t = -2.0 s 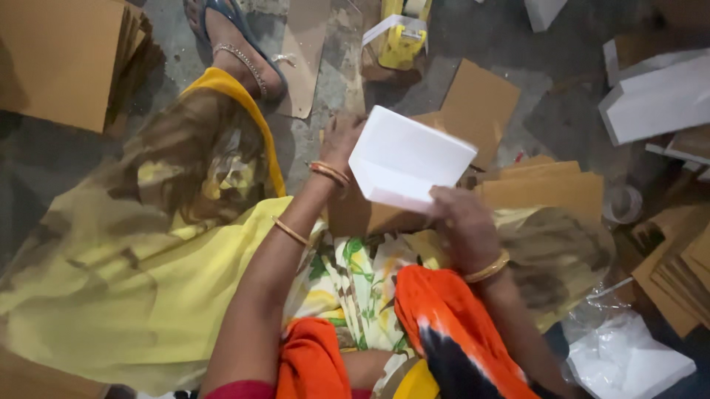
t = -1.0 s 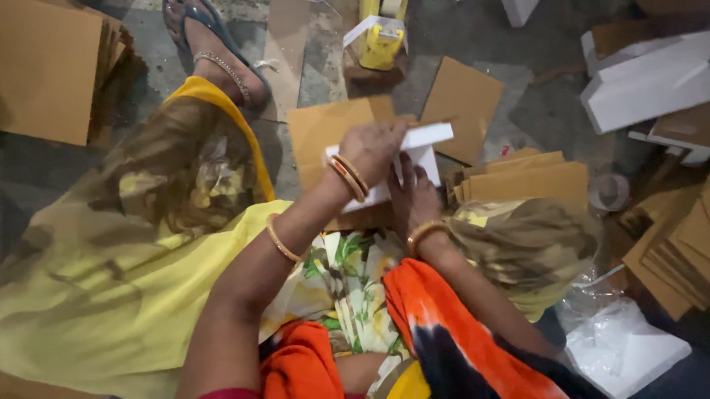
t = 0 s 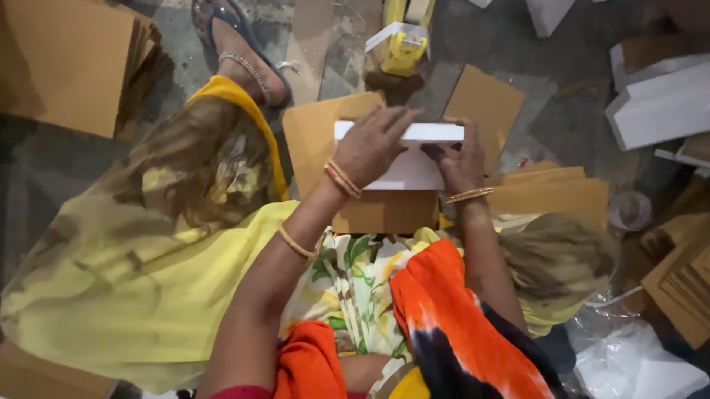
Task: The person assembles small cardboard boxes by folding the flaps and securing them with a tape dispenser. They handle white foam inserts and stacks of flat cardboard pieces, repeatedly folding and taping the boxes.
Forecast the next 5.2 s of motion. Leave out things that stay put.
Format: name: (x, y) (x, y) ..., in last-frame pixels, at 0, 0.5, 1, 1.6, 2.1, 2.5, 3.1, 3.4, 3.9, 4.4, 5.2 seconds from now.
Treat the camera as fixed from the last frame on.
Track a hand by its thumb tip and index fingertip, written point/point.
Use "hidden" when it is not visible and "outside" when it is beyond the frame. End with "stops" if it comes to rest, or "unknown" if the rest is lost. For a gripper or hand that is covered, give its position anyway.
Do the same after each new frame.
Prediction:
white L-shaped foam insert: (402, 153) (391, 163) (392, 178) (381, 124) (399, 136) (408, 139) (408, 142) (408, 140) (408, 139) (405, 132) (406, 123)
folded brown cardboard outer piece: hidden hidden (403, 137) (402, 118) (401, 101) (423, 111) hidden hidden hidden hidden hidden
folded brown cardboard liner: (486, 106) (486, 106) (486, 106) (486, 106) (486, 106) (486, 106) (500, 102) (497, 102) (507, 89) (412, 171) (371, 156)
stack of flat brown cardboard sheets: (361, 199) (379, 210) (384, 222) (373, 182) (382, 187) stops
left hand: (404, 150)/(414, 113) (320, 144)/(318, 129) (332, 161)/(327, 157) (316, 101)/(331, 113) (356, 109)/(343, 78) (403, 132)/(399, 103) (405, 134)/(399, 106) (405, 135)/(399, 108) (406, 132)/(400, 101) (399, 133)/(395, 104) (390, 145)/(395, 114)
right hand: (422, 145)/(448, 123) (430, 161)/(450, 137) (432, 177)/(443, 153) (422, 128)/(427, 114) (434, 140)/(452, 118) (460, 132)/(472, 115) (469, 115)/(496, 104) (477, 119)/(523, 104) (490, 110)/(526, 90) (484, 175)/(476, 160) (401, 141)/(405, 126)

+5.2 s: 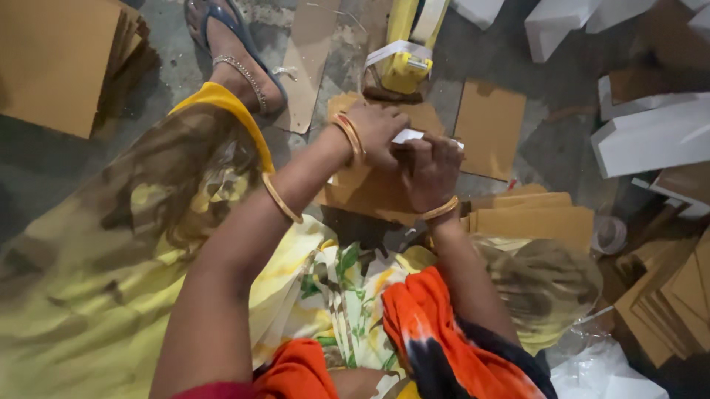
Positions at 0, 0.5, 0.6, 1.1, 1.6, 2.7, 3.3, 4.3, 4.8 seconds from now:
white L-shaped foam insert: (410, 136) (411, 137) (409, 133) (405, 133) (390, 117) (390, 108) (393, 110) (402, 127) (419, 129)
folded brown cardboard liner: (388, 177) (406, 167) (405, 163) (396, 168) (392, 146) (387, 145) (389, 144) (395, 164) (406, 162)
left hand: (392, 157)/(398, 125) (387, 138)/(399, 120) (391, 147)/(399, 118) (385, 133)/(395, 116) (377, 116)/(380, 101) (374, 114)/(377, 99) (379, 113)/(384, 98) (386, 132)/(392, 119) (362, 125)/(372, 103)
right hand: (405, 154)/(411, 140) (491, 137)/(487, 114) (475, 135)/(468, 110) (423, 149)/(438, 124) (435, 126)/(428, 96) (420, 132)/(432, 128) (423, 83)/(433, 51) (433, 136)/(437, 112) (480, 137)/(466, 105)

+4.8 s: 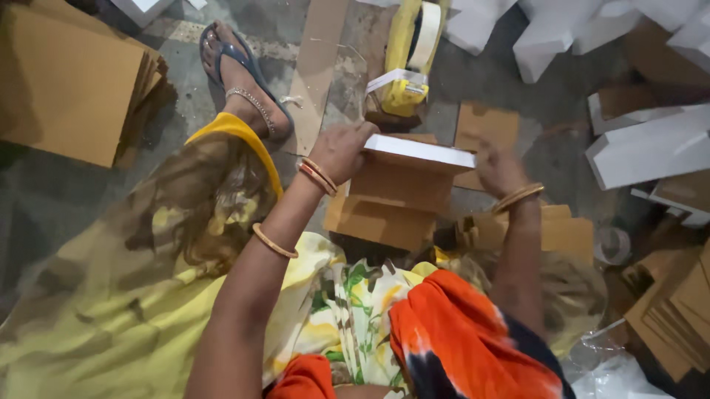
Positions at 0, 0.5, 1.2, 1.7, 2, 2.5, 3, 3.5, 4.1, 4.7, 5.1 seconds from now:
white L-shaped foam insert: (417, 153) (416, 147) (440, 138) (425, 134) (425, 128) (425, 160) (427, 166) (427, 170) (428, 148) (405, 157) (412, 130)
folded brown cardboard liner: (405, 184) (408, 181) (445, 169) (420, 170) (423, 169) (418, 193) (416, 200) (416, 202) (422, 189) (412, 189) (406, 164)
left hand: (363, 151)/(372, 131) (371, 144)/(382, 130) (405, 147)/(399, 126) (397, 147)/(398, 127) (389, 144)/(393, 122) (376, 169)/(388, 147) (387, 177)/(387, 141) (383, 173)/(398, 154) (399, 169)/(389, 127) (389, 165)/(399, 144) (390, 133)/(404, 112)
right hand: (476, 160)/(461, 131) (434, 101)/(432, 102) (397, 160)/(392, 157) (420, 114)/(438, 79) (408, 109)/(427, 73) (401, 138)/(415, 100) (404, 143)/(401, 128) (401, 140)/(398, 133) (437, 163)/(440, 136) (412, 259)/(434, 211) (401, 243)/(413, 193)

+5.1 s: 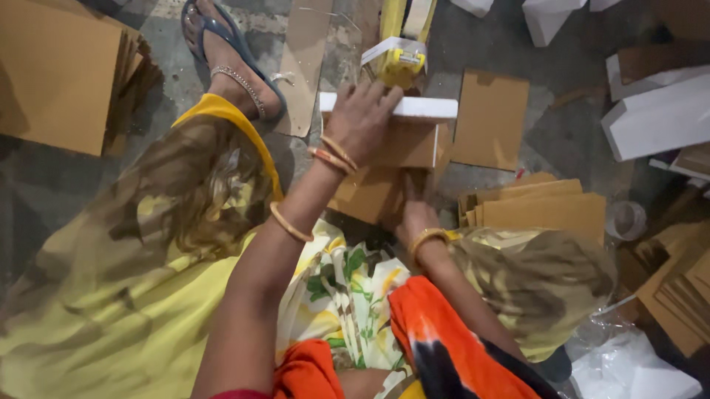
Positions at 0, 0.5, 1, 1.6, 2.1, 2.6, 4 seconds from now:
white L-shaped foam insert: (404, 107) (399, 100) (397, 91) (395, 93) (397, 93) (388, 113) (395, 126)
folded brown cardboard liner: (399, 144) (399, 138) (399, 131) (392, 133) (391, 134) (384, 153) (392, 161)
left hand: (382, 111)/(395, 88) (381, 103)/(389, 78) (380, 101)/(385, 80) (378, 100)/(383, 84) (375, 104)/(386, 80) (362, 122)/(378, 99) (373, 131)/(383, 110)
right hand: (399, 225)/(411, 173) (398, 211)/(414, 184) (431, 42)/(431, 50) (423, 117)/(424, 115) (421, 123)/(431, 104) (404, 132)/(422, 118) (416, 118)/(408, 97)

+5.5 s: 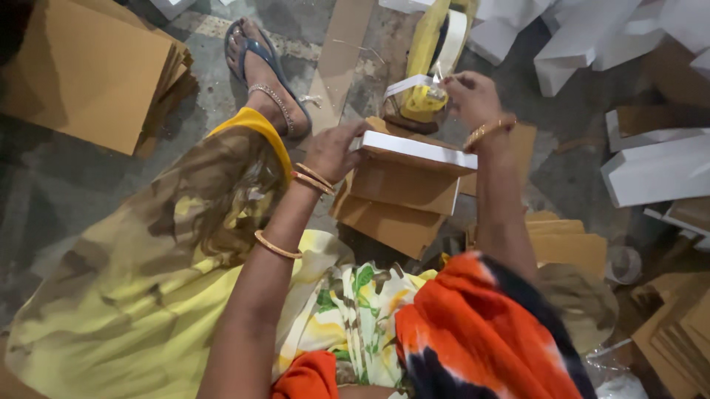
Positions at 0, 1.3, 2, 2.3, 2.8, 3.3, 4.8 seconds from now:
white L-shaped foam insert: (418, 152) (452, 145) (434, 141) (436, 175) (434, 189) (431, 189) (440, 228)
folded brown cardboard liner: (406, 184) (421, 177) (425, 180) (425, 206) (423, 221) (416, 221) hidden
left hand: (364, 153)/(368, 129) (396, 149)/(402, 123) (384, 152)/(396, 128) (385, 176)/(393, 154) (403, 196)/(412, 165) (384, 184)/(399, 165) (404, 193)/(408, 169)
right hand: (446, 77)/(442, 78) (431, 167)/(436, 157) (418, 122)/(440, 81) (416, 150)/(431, 110) (423, 161)/(419, 138) (432, 141)/(436, 127) (500, 229)/(497, 175)

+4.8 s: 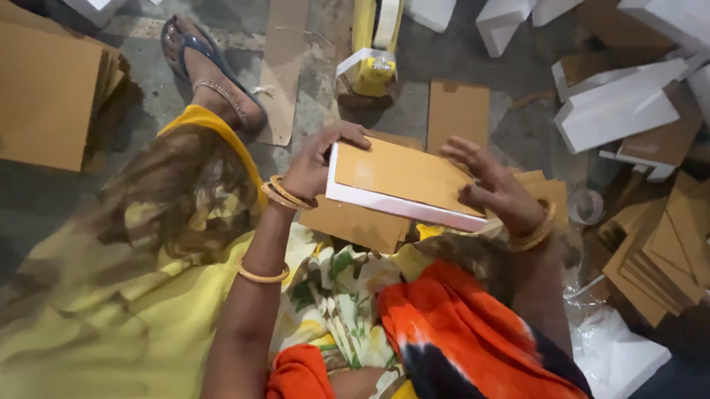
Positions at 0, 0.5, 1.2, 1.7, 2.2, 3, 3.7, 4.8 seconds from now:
white L-shaped foam insert: (402, 202) (410, 214) (192, 261) hidden hidden hidden hidden hidden
folded brown cardboard outer piece: (405, 175) (415, 190) (153, 171) hidden hidden hidden hidden hidden
stack of flat brown cardboard sheets: (357, 219) (357, 219) (368, 197) (373, 186) (370, 177) (353, 178) (364, 154) (367, 158)
white L-shaped foam insert: (505, 22) (505, 22) (505, 22) outside (516, 44) (410, 128) (358, 199) (356, 210)
left hand: (361, 172)/(362, 147) (368, 173)/(375, 151) (344, 159)/(336, 149) (369, 173)/(358, 133) (386, 214)/(394, 163) (344, 154)/(343, 129) (324, 132)/(329, 121) (335, 159)/(327, 152)
right hand: (458, 193)/(449, 140) (434, 166)/(427, 158) (325, 257)/(313, 161) (497, 14)/outside (522, 58)/(528, 45) (445, 214)/(450, 187) (382, 248)/(369, 210) (368, 246)/(363, 208)

